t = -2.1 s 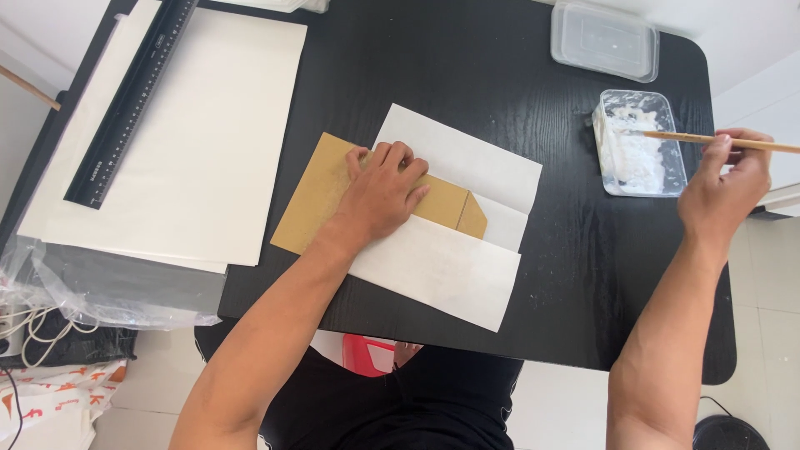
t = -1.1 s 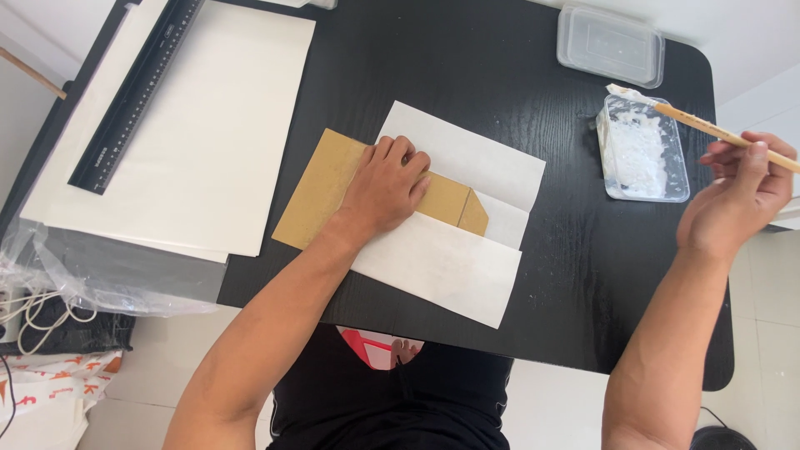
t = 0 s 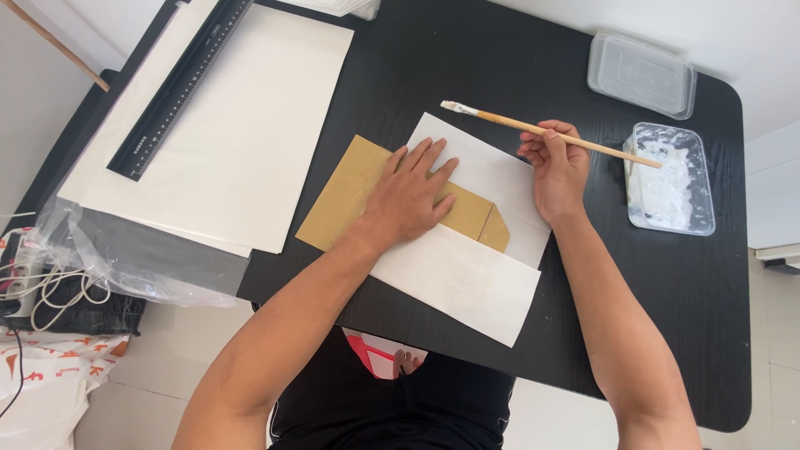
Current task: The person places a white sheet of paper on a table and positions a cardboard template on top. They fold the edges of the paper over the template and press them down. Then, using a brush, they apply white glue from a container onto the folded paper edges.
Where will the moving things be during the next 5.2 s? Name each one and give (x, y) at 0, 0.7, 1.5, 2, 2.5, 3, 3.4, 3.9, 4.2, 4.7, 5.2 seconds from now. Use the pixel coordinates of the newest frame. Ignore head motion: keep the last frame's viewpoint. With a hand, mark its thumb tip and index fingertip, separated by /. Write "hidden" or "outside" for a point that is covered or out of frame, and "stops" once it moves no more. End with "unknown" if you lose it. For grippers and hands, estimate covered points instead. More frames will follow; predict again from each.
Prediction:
wooden-handled glue brush: (550, 134) (537, 144) (534, 144) (535, 148) (536, 146) (534, 147) (536, 150) (548, 156) (551, 160) (555, 165) (565, 170)
right hand: (548, 128)/(540, 124) (525, 135)/(520, 132) (519, 134)/(520, 130) (511, 143)/(515, 136) (512, 143)/(516, 135) (510, 146)/(513, 137) (515, 148)/(516, 139) (526, 155)/(529, 146) (531, 159)/(534, 148) (535, 160)/(536, 153) (547, 167)/(549, 158)

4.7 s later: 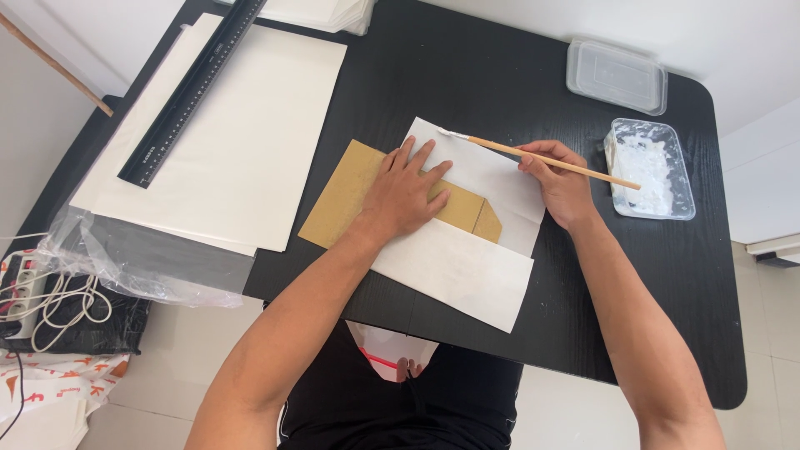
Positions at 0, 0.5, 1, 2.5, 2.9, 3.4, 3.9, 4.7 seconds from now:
wooden-handled glue brush: (540, 159) (550, 163) (559, 169) (587, 185) (595, 195) (603, 204) (616, 214) (766, 213)
right hand: (521, 155)/(522, 149) (533, 161)/(534, 153) (544, 166)/(543, 158) (574, 177)/(567, 171) (580, 188)/(575, 179) (586, 199)/(583, 188) (601, 212)/(597, 201) (742, 204)/(747, 198)

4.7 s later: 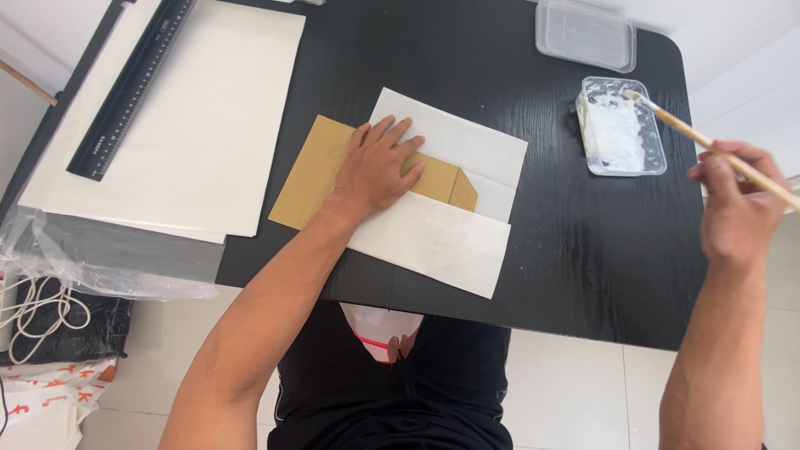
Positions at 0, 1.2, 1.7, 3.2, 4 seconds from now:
wooden-handled glue brush: (732, 160) (674, 127) (635, 136) (646, 145) (669, 146)
right hand: (710, 153)/(715, 147) (661, 118)/(651, 121) (601, 128)/(598, 129) (609, 138)/(604, 140) (658, 145)/(656, 141)

